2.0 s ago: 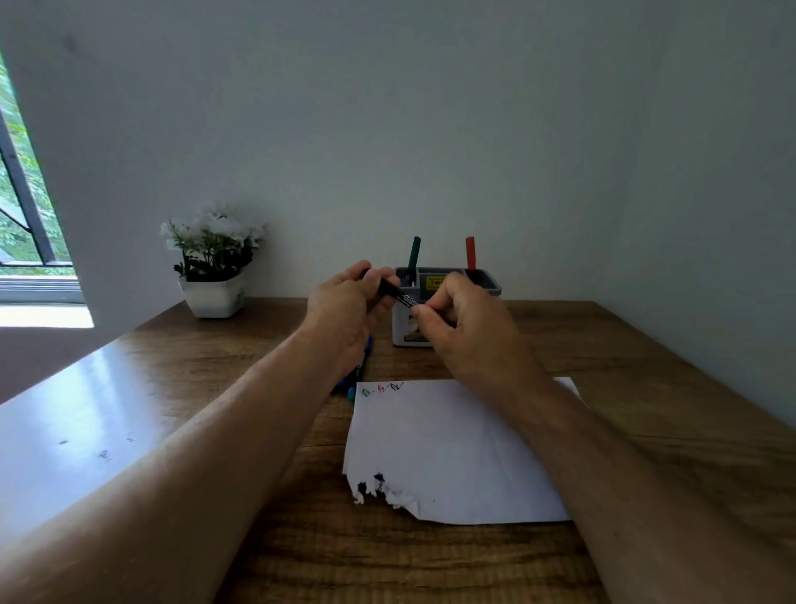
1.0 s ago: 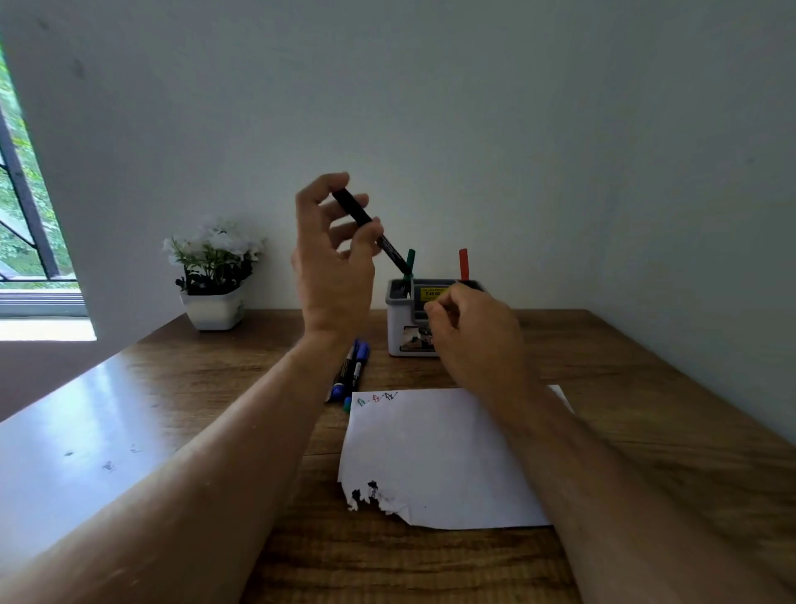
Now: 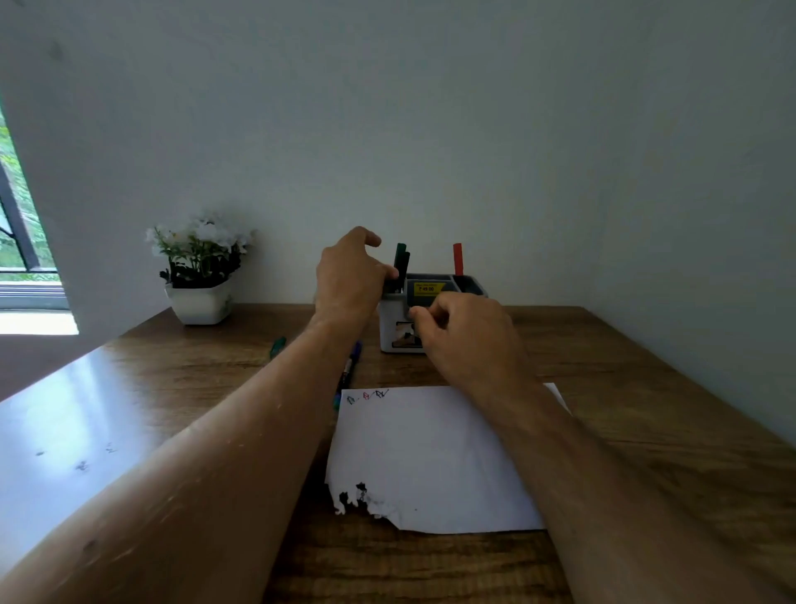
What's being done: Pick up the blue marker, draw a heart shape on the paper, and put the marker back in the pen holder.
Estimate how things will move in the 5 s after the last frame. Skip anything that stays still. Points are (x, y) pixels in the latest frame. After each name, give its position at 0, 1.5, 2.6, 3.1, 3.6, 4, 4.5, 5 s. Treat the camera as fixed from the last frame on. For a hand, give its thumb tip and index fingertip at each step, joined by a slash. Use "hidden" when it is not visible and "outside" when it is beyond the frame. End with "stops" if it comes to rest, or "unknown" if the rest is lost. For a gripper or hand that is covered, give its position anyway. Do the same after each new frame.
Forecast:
thin blue marker: hidden hidden (437, 289) (447, 289) (444, 290) (452, 305) (466, 316) (443, 351)
thin blue marker cap: hidden hidden (413, 263) (419, 265) (397, 248) hidden hidden hidden
left hand: (395, 266)/(376, 239) (359, 336)/(343, 336) (418, 248)/(414, 253) (422, 240)/(418, 259) (382, 234)/(393, 243) (370, 287)/(384, 302) (380, 429)/(367, 391) (379, 452)/(353, 408)
right hand: (414, 304)/(427, 322) (408, 311)/(420, 328) (425, 281)/(426, 264) (430, 268)/(422, 295) (441, 266)/(425, 306) (441, 282)/(439, 261) (413, 298)/(418, 331) (391, 375)/(390, 382)

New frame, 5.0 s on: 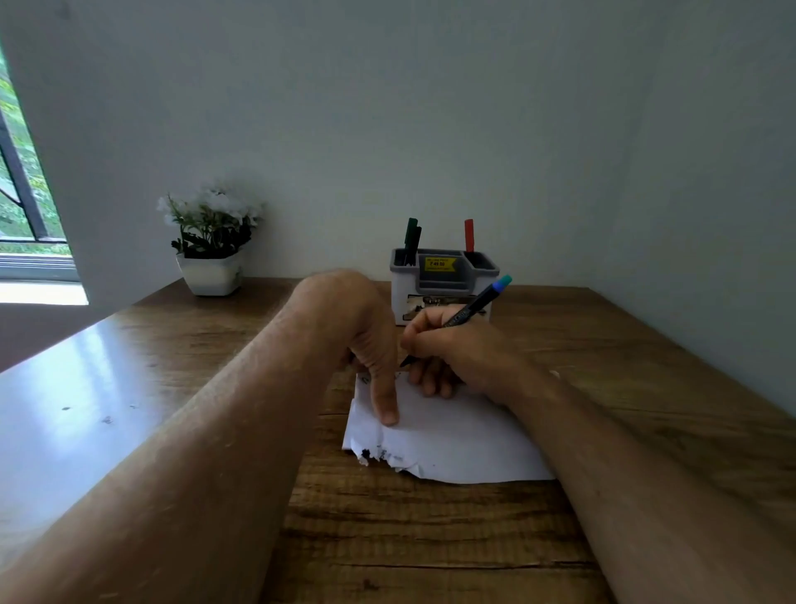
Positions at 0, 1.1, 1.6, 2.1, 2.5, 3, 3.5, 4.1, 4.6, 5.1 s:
thin blue marker: (458, 319) (450, 321) (448, 317) (482, 286) (512, 277) (524, 276) (509, 277) (473, 270) (453, 267) (455, 256)
thin blue marker cap: hidden hidden hidden hidden hidden (414, 279) (421, 270) (417, 258) (411, 252) (408, 234)
torn white paper sheet: (458, 422) (458, 422) (458, 422) (476, 414) stops
left hand: (394, 415)/(369, 373) (390, 420)/(378, 371) (391, 421)/(370, 373) (417, 373)/(388, 335) (405, 271)/(410, 286) (410, 261)/(435, 251) (420, 255)/(435, 256) (419, 234)/(422, 249) (408, 231)/(413, 245) (430, 239)/(411, 226)
right hand: (405, 343)/(404, 349) (400, 348)/(415, 359) (402, 347)/(417, 354) (421, 308)/(444, 313) (447, 281)/(460, 293) (451, 271)/(451, 280) (442, 256)/(446, 268) (477, 247)/(437, 251) (442, 256)/(446, 261) (455, 250)/(455, 258)

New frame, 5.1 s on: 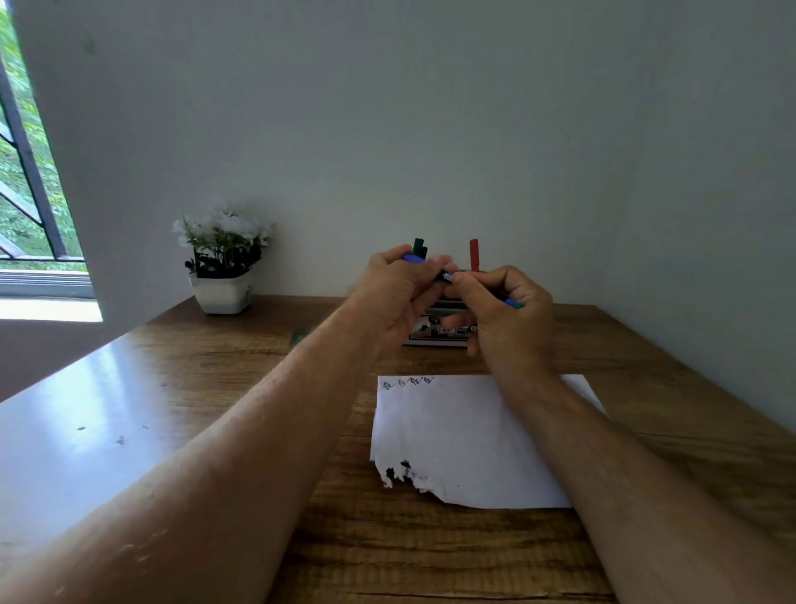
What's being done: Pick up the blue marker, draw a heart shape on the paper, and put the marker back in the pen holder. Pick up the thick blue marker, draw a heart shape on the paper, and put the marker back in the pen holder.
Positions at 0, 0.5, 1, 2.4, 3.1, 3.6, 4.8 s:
thin blue marker: (460, 280) (379, 233) (409, 245) (410, 271) stops
thin blue marker cap: (414, 260) (354, 209) (406, 225) (409, 260) stops
thick blue marker: (351, 368) (351, 368) hidden hidden hidden (383, 306) (475, 295)
thick blue marker cap: hidden hidden hidden hidden hidden (384, 301) (466, 241)
torn white paper sheet: (485, 440) (485, 440) (485, 440) (466, 430) stops
left hand: (436, 262)/(417, 249) (382, 224)/(347, 189) (416, 245)/(392, 188) (365, 303)/(368, 310) (364, 320)/(359, 321) (383, 309)/(366, 315) (462, 292)/(460, 278)
right hand: (461, 274)/(460, 281) (480, 262)/(477, 289) (441, 287)/(448, 332) (388, 344)/(428, 373) (406, 310)/(446, 360) (407, 307)/(445, 361) (465, 258)/(452, 262)

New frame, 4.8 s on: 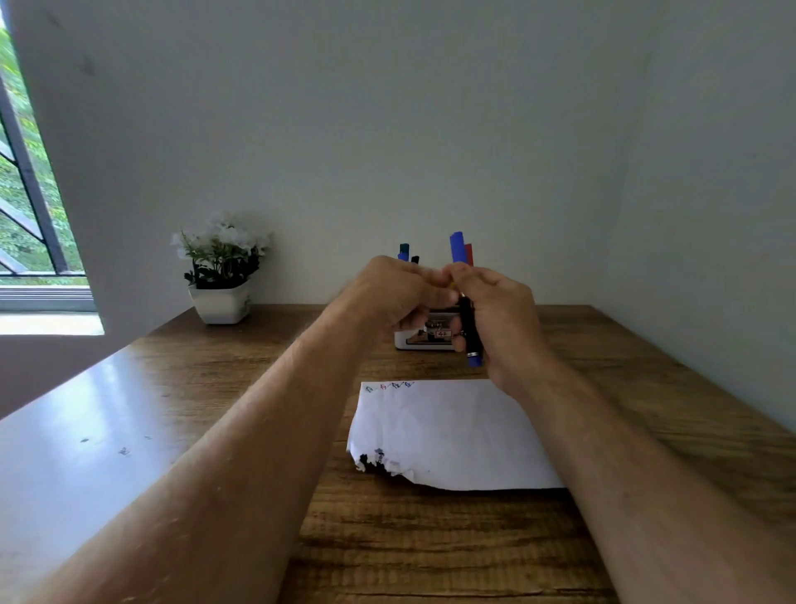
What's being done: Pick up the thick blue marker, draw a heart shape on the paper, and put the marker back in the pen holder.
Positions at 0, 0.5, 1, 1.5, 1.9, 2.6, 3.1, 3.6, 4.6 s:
thick blue marker: (466, 299) (457, 292) (464, 284) (475, 317) (500, 302) (460, 340) (457, 346) (453, 346) (480, 320)
thick blue marker cap: (458, 247) (436, 267) (413, 254) hidden hidden hidden hidden hidden hidden
left hand: (455, 296)/(453, 283) (433, 242)/(432, 268) (406, 240)/(412, 254) (422, 320)/(419, 325) (416, 428)/(394, 393) (412, 431)/(387, 406) (405, 430)/(389, 397) (405, 430)/(394, 392) (412, 372)/(396, 372)
right hand: (457, 263)/(445, 267) (445, 271)/(437, 292) (456, 257)/(446, 300) (475, 278)/(466, 260) (456, 286)/(445, 316) (417, 362)/(426, 369) (413, 365)/(427, 372) (412, 362)/(424, 370) (431, 329)/(446, 342)

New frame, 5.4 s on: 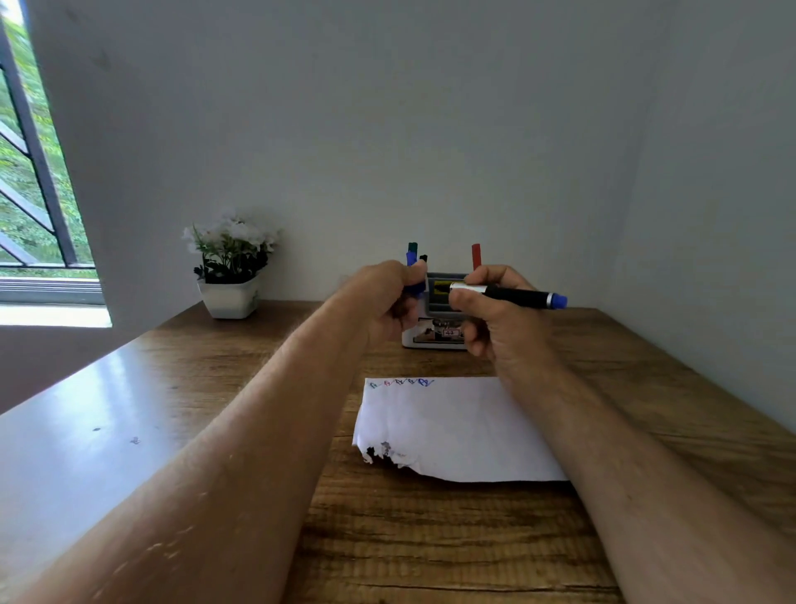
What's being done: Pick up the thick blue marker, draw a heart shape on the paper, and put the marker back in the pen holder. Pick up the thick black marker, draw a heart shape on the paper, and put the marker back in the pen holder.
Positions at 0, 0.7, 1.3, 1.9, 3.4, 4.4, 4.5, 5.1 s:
thick blue marker: (500, 294) (490, 291) (449, 305) (456, 300) (438, 191) (449, 248) (460, 269) (460, 269)
thick blue marker cap: (415, 286) (434, 288) (408, 274) (418, 271) (426, 174) (443, 238) (468, 268) (468, 268)
left hand: (424, 272)/(425, 286) (446, 272)/(444, 286) (405, 259)/(406, 268) (428, 271)/(421, 270) (435, 204)/(427, 160) (428, 237)/(430, 201) (425, 234)/(424, 201) (365, 311)/(354, 306)
right hand: (452, 293)/(467, 284) (451, 282)/(450, 274) (442, 311)/(455, 310) (447, 309)/(463, 315) (463, 309)/(461, 288) (454, 311)/(450, 303) (453, 311)/(450, 305) (450, 316)/(447, 310)

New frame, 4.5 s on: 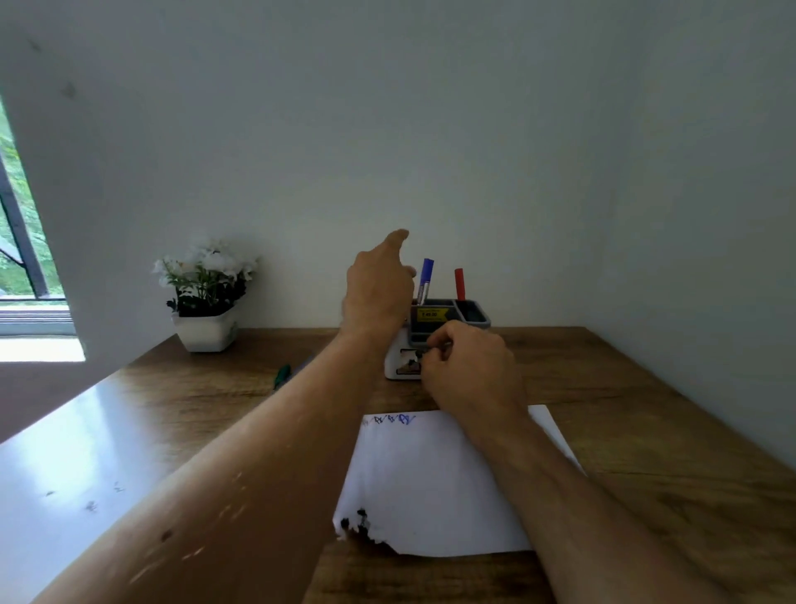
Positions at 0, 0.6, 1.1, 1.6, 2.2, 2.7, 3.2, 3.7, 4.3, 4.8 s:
thick black marker with white barrel: hidden (326, 419) (337, 414) (347, 408) (363, 330) (418, 326) (436, 331) (446, 329) (438, 330) (452, 337)
thick black marker cap: hidden hidden hidden hidden (366, 288) (413, 281) (414, 302) (422, 305) (414, 307) (375, 308)
left hand: (406, 263)/(404, 229) (345, 345)/(333, 340) (334, 355)/(329, 353) (358, 364)/(345, 362) (373, 305)/(354, 278) (426, 309)/(415, 299) (417, 276)/(426, 290) (418, 284)/(422, 286) (409, 287)/(419, 298) (374, 312)/(392, 307)
right hand: (436, 344)/(433, 337) (432, 350)/(429, 343) (431, 352)/(429, 347) (432, 350)/(428, 347) (431, 350)/(428, 343) (418, 322)/(417, 304) (426, 326)/(414, 317) (433, 312)/(427, 325) (417, 312)/(414, 326) (440, 299)/(428, 337)

